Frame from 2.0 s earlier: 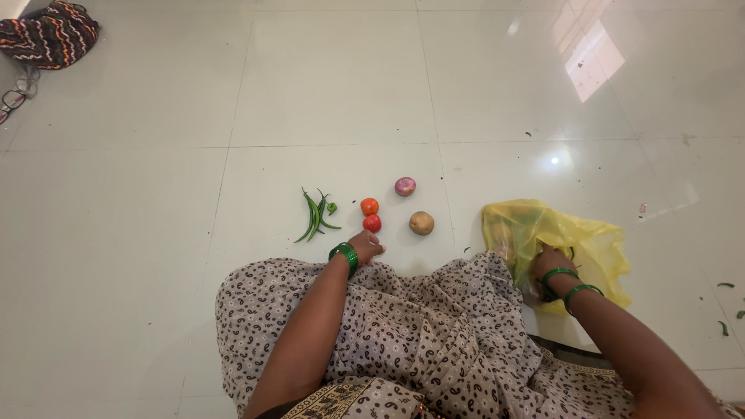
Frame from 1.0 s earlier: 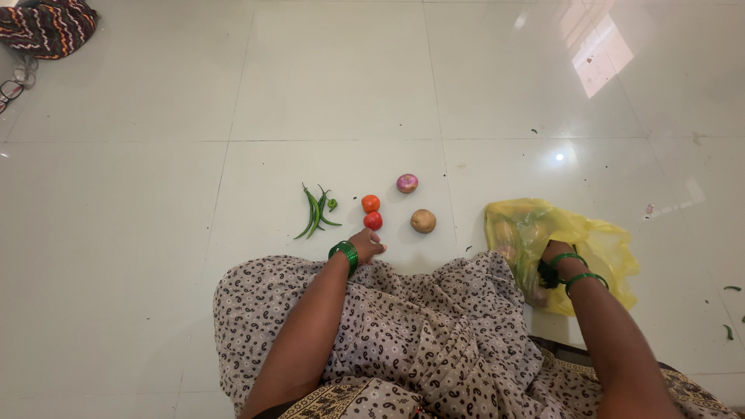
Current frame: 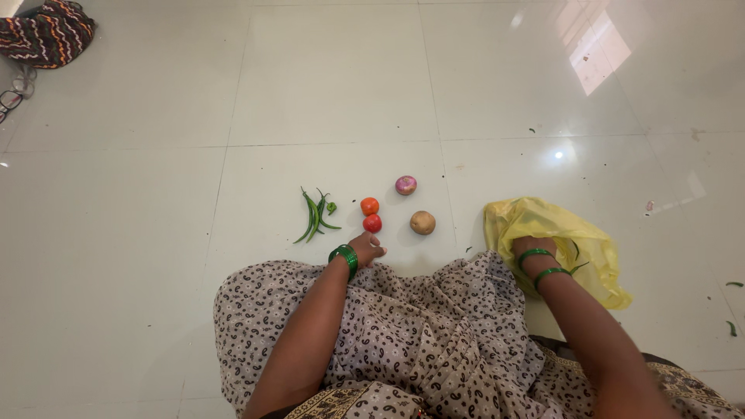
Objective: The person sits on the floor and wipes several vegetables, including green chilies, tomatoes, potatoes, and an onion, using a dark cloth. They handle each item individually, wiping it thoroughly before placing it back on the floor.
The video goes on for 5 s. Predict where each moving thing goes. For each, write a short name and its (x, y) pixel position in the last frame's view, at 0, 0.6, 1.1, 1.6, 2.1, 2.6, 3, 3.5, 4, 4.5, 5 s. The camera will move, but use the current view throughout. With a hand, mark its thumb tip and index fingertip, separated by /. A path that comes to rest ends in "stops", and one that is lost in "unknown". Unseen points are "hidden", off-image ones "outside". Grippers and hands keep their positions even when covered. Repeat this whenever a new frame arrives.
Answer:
dark cloth: (519, 262) (522, 259) (539, 268) (599, 288) (651, 262) (636, 252) (700, 230) (514, 229) (431, 235) (444, 228) (431, 228)
pair of green chilies: (575, 261) (575, 261) (573, 273) (571, 286) (616, 263) (598, 262) (646, 229) (476, 230) (405, 223) (396, 209) (398, 201)
left hand: (386, 251)/(375, 245) (387, 251)/(376, 244) (387, 249)/(377, 243) (388, 249)/(377, 242) (389, 248)/(378, 241) (388, 246)/(377, 238) (388, 245)/(378, 237) (411, 234)/(401, 208) (404, 229)/(408, 232) (374, 213)/(376, 207) (384, 218)/(381, 212)
right hand: (519, 237)/(520, 237) (521, 234)/(525, 230) (535, 253)/(539, 251) (568, 279)/(573, 277) (610, 246)/(625, 254) (591, 229)/(607, 237) (653, 199)/(667, 187) (489, 212)/(491, 210) (412, 213)/(419, 208) (429, 200)/(436, 198) (430, 197)/(434, 192)

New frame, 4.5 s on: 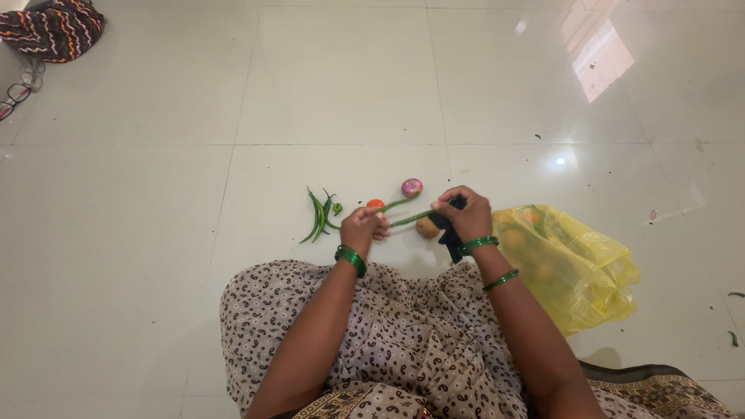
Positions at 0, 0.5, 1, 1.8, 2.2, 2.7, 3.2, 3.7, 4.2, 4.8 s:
dark cloth: (449, 233) (437, 232) (428, 250) (398, 254) (407, 247) (417, 239) (427, 232) (412, 211) (406, 216) (415, 218)
pair of green chilies: (402, 213) (403, 204) (394, 223) (402, 223) (384, 203) (381, 205) (382, 202) (394, 207) (407, 211) (419, 214)
left hand: (378, 216)/(381, 210) (388, 221)/(386, 215) (386, 214)/(379, 209) (395, 217)/(395, 213) (358, 205)/(361, 205) (378, 210)/(389, 208) (374, 210)/(380, 214) (389, 215)/(391, 217) (396, 223)/(395, 215) (407, 228)/(402, 232)
right hand: (435, 204)/(442, 203) (436, 201)/(440, 196) (409, 223)/(410, 219) (388, 239)/(393, 233) (394, 233)/(394, 233) (387, 252)/(379, 245) (443, 207)/(449, 192) (407, 224)/(418, 222) (401, 231)/(407, 222) (414, 218)/(423, 202)

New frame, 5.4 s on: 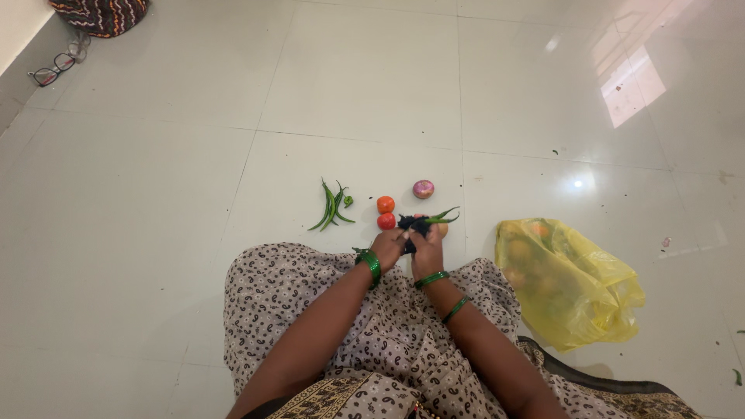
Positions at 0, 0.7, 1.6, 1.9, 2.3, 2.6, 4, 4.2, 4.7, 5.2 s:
dark cloth: (414, 228) (441, 214) (418, 225) (432, 215) (422, 222) (420, 222) (418, 219) (421, 218) (433, 213) (427, 214)
right hand: (412, 230)/(418, 215) (436, 214)/(447, 201) (414, 231)/(420, 214) (428, 218)/(438, 203) (416, 223)/(425, 208) (416, 228)/(424, 210) (415, 223)/(421, 202) (418, 222)/(425, 202) (426, 216)/(437, 198) (422, 218)/(432, 199)

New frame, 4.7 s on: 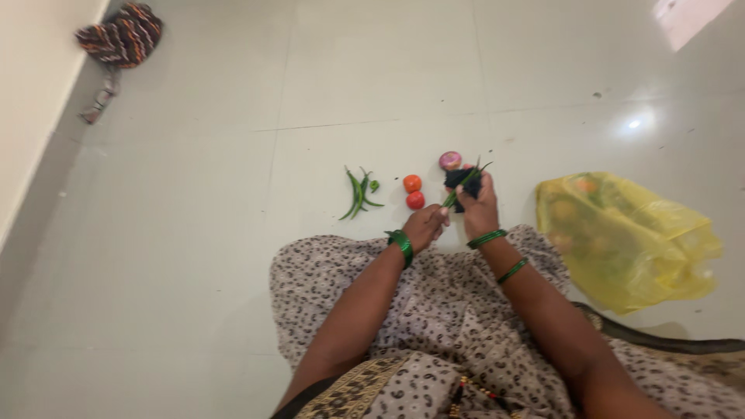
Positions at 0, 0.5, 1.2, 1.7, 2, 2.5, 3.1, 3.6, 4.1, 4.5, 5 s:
dark cloth: (463, 184) (458, 186) (453, 191) (476, 181) (463, 189) (477, 181) (471, 188) (456, 199) (455, 191) (480, 179) (469, 191)
right hand: (457, 189)/(466, 168) (453, 191)/(461, 169) (454, 199)/(454, 173) (470, 189)/(477, 164) (462, 196)/(465, 179) (472, 186)/(479, 170) (470, 192)/(475, 178) (457, 202)/(459, 187) (450, 207)/(454, 186) (470, 191)/(475, 174) (460, 193)/(457, 184)

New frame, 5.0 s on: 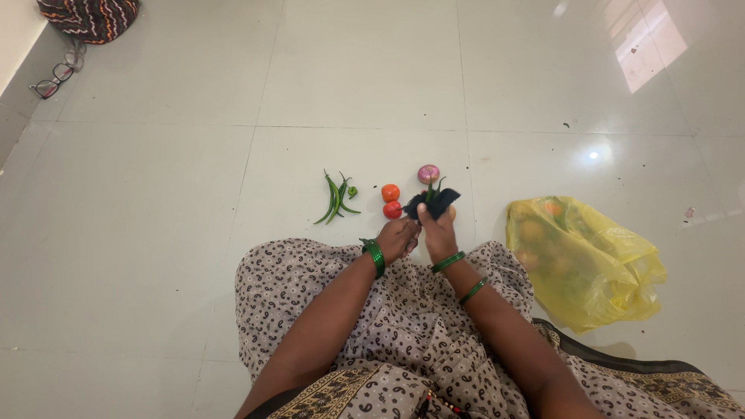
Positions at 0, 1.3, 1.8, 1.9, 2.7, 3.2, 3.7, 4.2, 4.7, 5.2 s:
dark cloth: (432, 204) (443, 202) (436, 208) (428, 214) (456, 196) (431, 211) (435, 210) (472, 197) (483, 194) (460, 204)
pair of green chilies: (431, 196) (442, 196) (440, 198) (434, 203) (443, 203) (436, 199) (441, 199) (459, 202) (454, 214) (456, 200)
left hand: (415, 220)/(415, 237) (422, 224)/(419, 239) (420, 224)/(416, 241) (416, 227)/(414, 244) (422, 226)/(418, 242) (416, 223)/(413, 239) (421, 222)/(418, 236) (437, 226)/(433, 241) (435, 231)/(428, 245) (434, 226)/(432, 240)
right hand: (423, 205)/(421, 196) (434, 202)/(438, 191) (427, 211)/(431, 203) (418, 216)/(420, 210) (447, 195)/(450, 184) (420, 211)/(420, 206) (424, 211)/(425, 207) (460, 196)/(468, 186) (474, 192)/(481, 182) (449, 205)/(451, 196)

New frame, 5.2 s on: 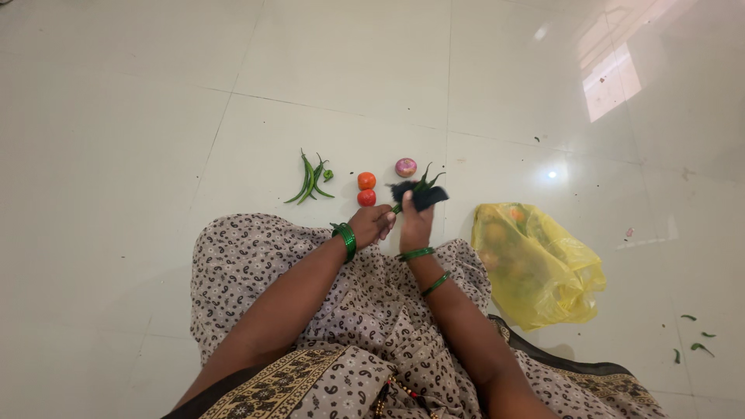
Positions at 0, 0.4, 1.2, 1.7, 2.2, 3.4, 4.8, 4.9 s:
dark cloth: (419, 194) (426, 190) (427, 188) (415, 193) (402, 198) (423, 188) (399, 205) (399, 205)
pair of green chilies: (417, 191) (419, 191) (405, 201) stops
right hand: (408, 195)/(412, 186) (416, 190)/(424, 180) (418, 186)/(426, 176) (405, 192)/(413, 180) (391, 199)/(397, 188) (413, 187)/(425, 175) (388, 207)/(401, 194) (387, 207)/(395, 196)

